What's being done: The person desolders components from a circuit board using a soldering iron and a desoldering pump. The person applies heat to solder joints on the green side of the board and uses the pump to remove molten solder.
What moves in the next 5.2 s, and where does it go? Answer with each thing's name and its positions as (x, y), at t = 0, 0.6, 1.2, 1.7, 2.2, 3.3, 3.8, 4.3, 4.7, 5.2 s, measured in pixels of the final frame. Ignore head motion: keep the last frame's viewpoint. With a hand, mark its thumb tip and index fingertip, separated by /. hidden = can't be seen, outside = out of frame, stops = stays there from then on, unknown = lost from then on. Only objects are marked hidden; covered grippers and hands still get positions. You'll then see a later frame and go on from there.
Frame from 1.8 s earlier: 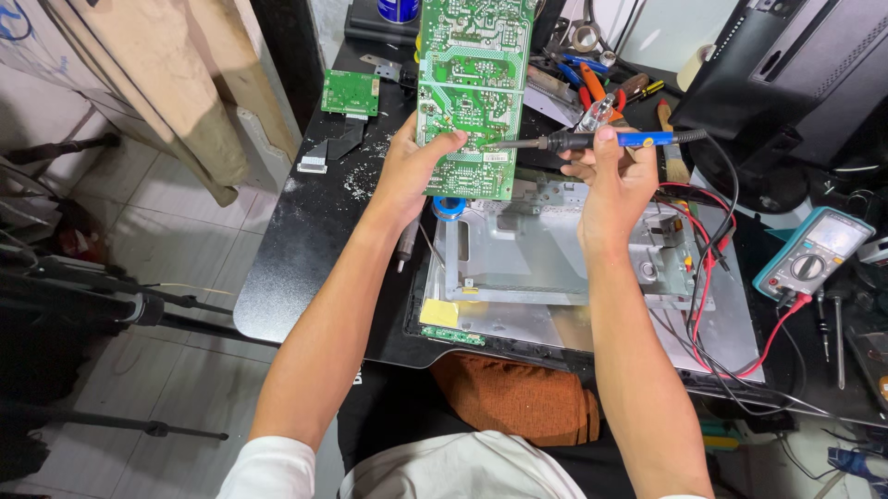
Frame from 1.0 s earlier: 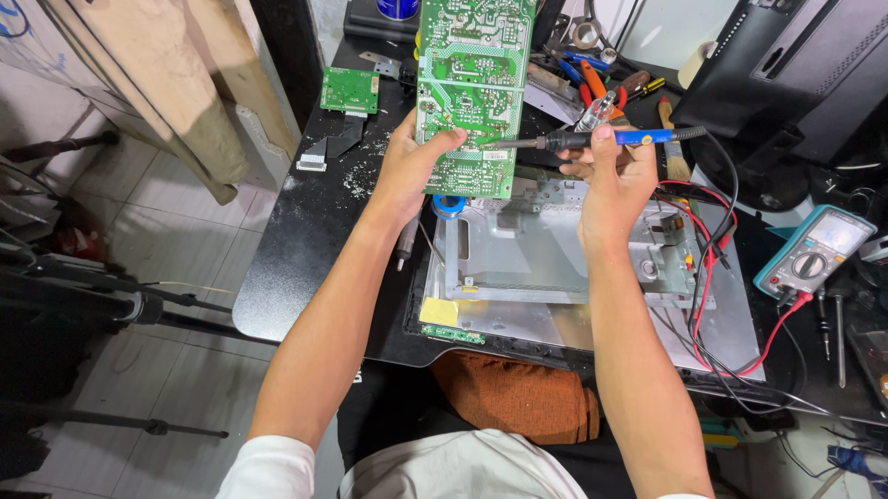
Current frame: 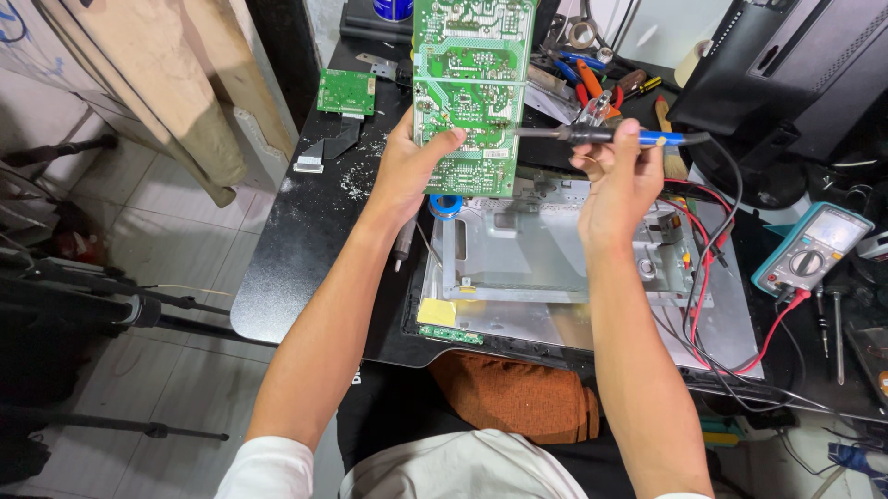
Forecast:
large green and orange circuit board: (469, 87) (481, 88) (488, 104) (435, 78) (439, 79) (445, 83) (473, 95) stops
blue-handled soldering iron: (599, 134) (617, 141) (600, 142) (573, 160) (572, 159) (576, 155) (583, 142) (583, 142) (585, 141) (591, 140)
left hand: (460, 135)/(458, 101) (469, 141)/(465, 98) (473, 145)/(473, 126) (438, 119)/(435, 101) (440, 120)/(439, 104) (444, 125)/(443, 107) (462, 138)/(462, 111) stops
right hand: (633, 123)/(621, 135) (653, 127)/(637, 139) (625, 125)/(618, 123) (582, 143)/(578, 138) (581, 141)/(576, 137) (602, 131)/(595, 135) (608, 126)/(601, 134) (608, 125)/(600, 134) (609, 125)/(603, 136) (620, 123)/(609, 132)

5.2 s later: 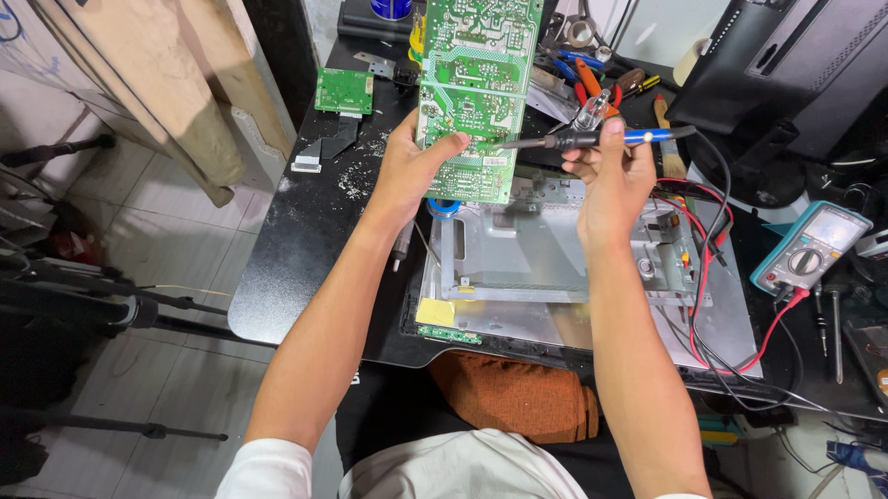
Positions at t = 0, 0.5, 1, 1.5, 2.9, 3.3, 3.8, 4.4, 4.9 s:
large green and orange circuit board: (476, 97) (485, 111) (541, 155) (565, 202) (568, 209) stops
blue-handled soldering iron: (588, 139) (622, 133) (707, 141) (707, 179) (684, 192) (688, 194) (672, 196) (665, 198) (660, 200)
blue solder wire spool: (443, 207) (443, 207) (443, 207) (443, 207) (447, 206) (499, 171) (533, 204) (537, 214) (536, 213)
left hand: (462, 140)/(462, 113) (469, 141)/(467, 118) (523, 174)/(525, 158) (559, 214)/(537, 196) (461, 233)/(476, 200) (517, 184)/(523, 175) (548, 219)/(554, 206) (553, 226)/(554, 218) (554, 227)/(562, 212)
right hand: (617, 122)/(606, 131) (662, 119)/(641, 131) (761, 138)/(723, 157) (751, 175)/(721, 187) (697, 180)/(748, 166) (708, 177)/(775, 167) (692, 191)/(761, 176) stops

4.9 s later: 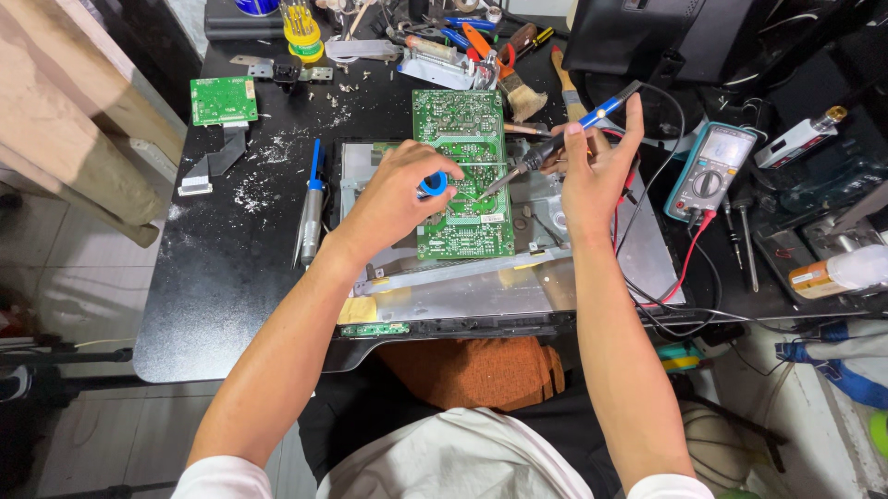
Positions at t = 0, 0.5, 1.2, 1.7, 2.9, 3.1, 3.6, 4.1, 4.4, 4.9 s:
blue solder wire spool: (433, 184) (435, 185) (436, 186) (437, 188) (419, 170) (426, 177) (428, 183) (447, 193) stops
left hand: (453, 195)/(456, 178) (453, 198)/(457, 179) (455, 200)/(458, 180) (455, 202)/(458, 182) (433, 181)/(439, 160) (441, 188)/(447, 170) (448, 195)/(445, 178) (466, 208)/(463, 183) stops

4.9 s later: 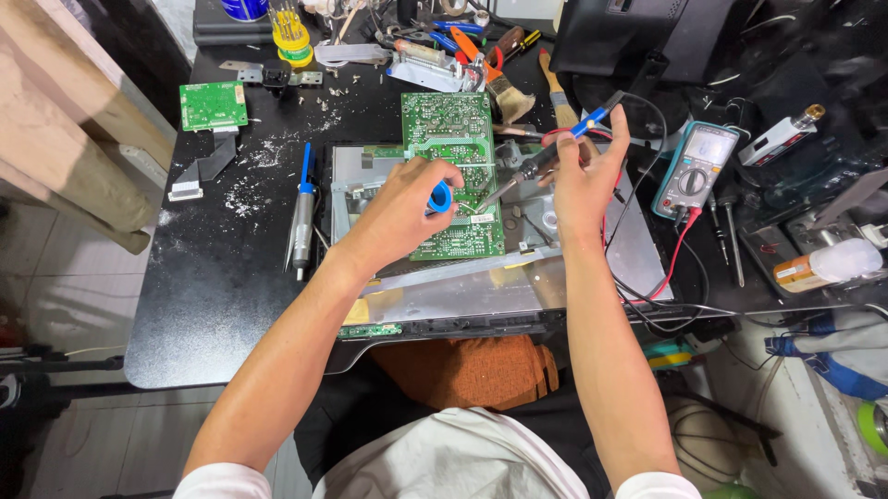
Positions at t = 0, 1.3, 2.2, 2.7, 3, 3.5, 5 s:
blue solder wire spool: (438, 197) (409, 174) (434, 194) (436, 197) (415, 180) (419, 193) (432, 205)
left hand: (455, 211)/(453, 186) (429, 191)/(428, 160) (450, 210)/(450, 186) (451, 212)/(450, 187) (433, 198)/(432, 166) (431, 211)/(435, 183) (444, 221)/(445, 190)

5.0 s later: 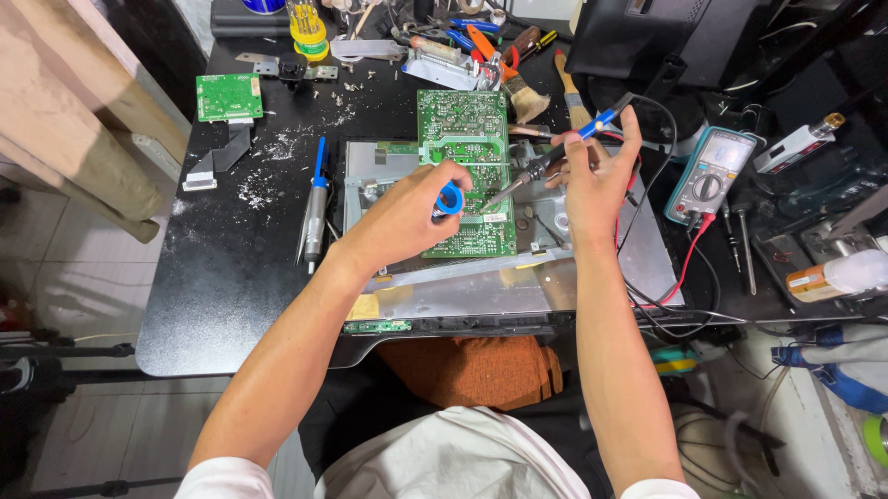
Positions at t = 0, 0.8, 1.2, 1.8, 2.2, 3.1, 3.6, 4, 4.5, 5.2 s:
blue-handled soldering iron: (558, 152) (573, 144) (571, 147) (572, 148) (584, 149) (579, 150) (578, 152) (584, 150) (603, 138) (601, 134)
blue solder wire spool: (448, 200) (383, 135) (418, 167) (456, 191) (454, 189) (460, 195) (462, 195) (452, 181) (345, 124) (361, 152)
left hand: (459, 217)/(462, 185) (410, 140)/(395, 118) (440, 180)/(434, 150) (472, 207)/(467, 183) (470, 206)/(466, 179) (474, 211)/(471, 182) (476, 211)/(471, 183) (471, 197)/(465, 168) (366, 130)/(355, 100) (378, 167)/(370, 130)
right hand: (574, 137)/(626, 107) (590, 132)/(644, 110) (589, 132)/(645, 111) (592, 132)/(647, 111) (599, 132)/(666, 111) (597, 134)/(661, 108) (596, 133)/(660, 109) (603, 134)/(664, 111) (628, 133)/(671, 123) (627, 133)/(658, 130)

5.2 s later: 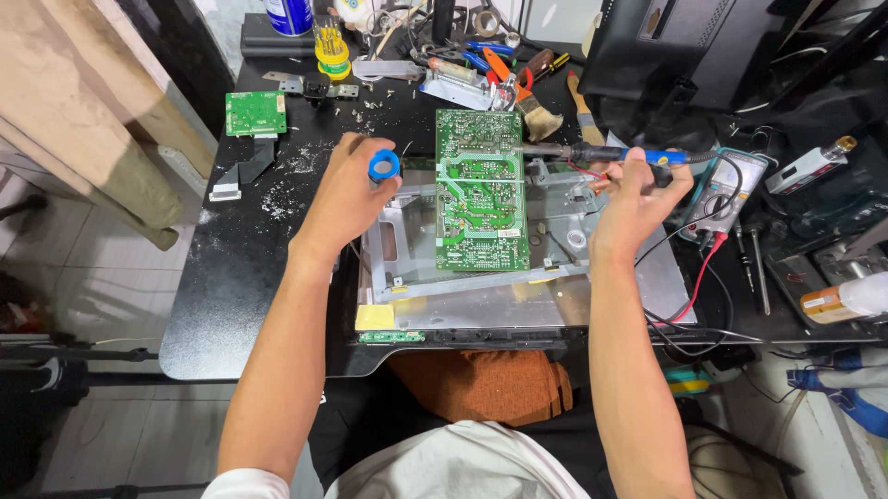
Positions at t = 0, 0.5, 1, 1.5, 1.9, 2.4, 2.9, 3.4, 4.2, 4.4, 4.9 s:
large green and orange circuit board: (480, 189) (480, 189) (480, 189) (480, 189) (480, 189) (480, 189) (480, 189) (478, 184) (378, 127) stops
blue-handled soldering iron: (610, 154) (607, 154) (608, 156) (608, 156) (608, 156) (608, 157) (612, 157) (648, 147) stops
blue solder wire spool: (384, 166) (384, 175) (381, 191) (371, 191) (371, 191) (371, 191) (371, 191) (371, 191) hidden hidden hidden
left hand: (397, 181)/(391, 146) (401, 189)/(399, 157) (394, 212)/(395, 178) (413, 197)/(398, 164) (447, 220)/(435, 171) (437, 203)/(437, 172) (473, 195)/(446, 151) (538, 189)/(469, 118) (311, 98)/(406, 66) (311, 105)/(412, 64) (296, 125)/(420, 65)
right hand: (636, 153)/(666, 151) (635, 153)/(670, 148) (635, 154)/(672, 145) (636, 154)/(672, 147) (634, 155)/(670, 148) (635, 154)/(671, 147) (643, 159)/(680, 152) (672, 157)/(694, 168) stops

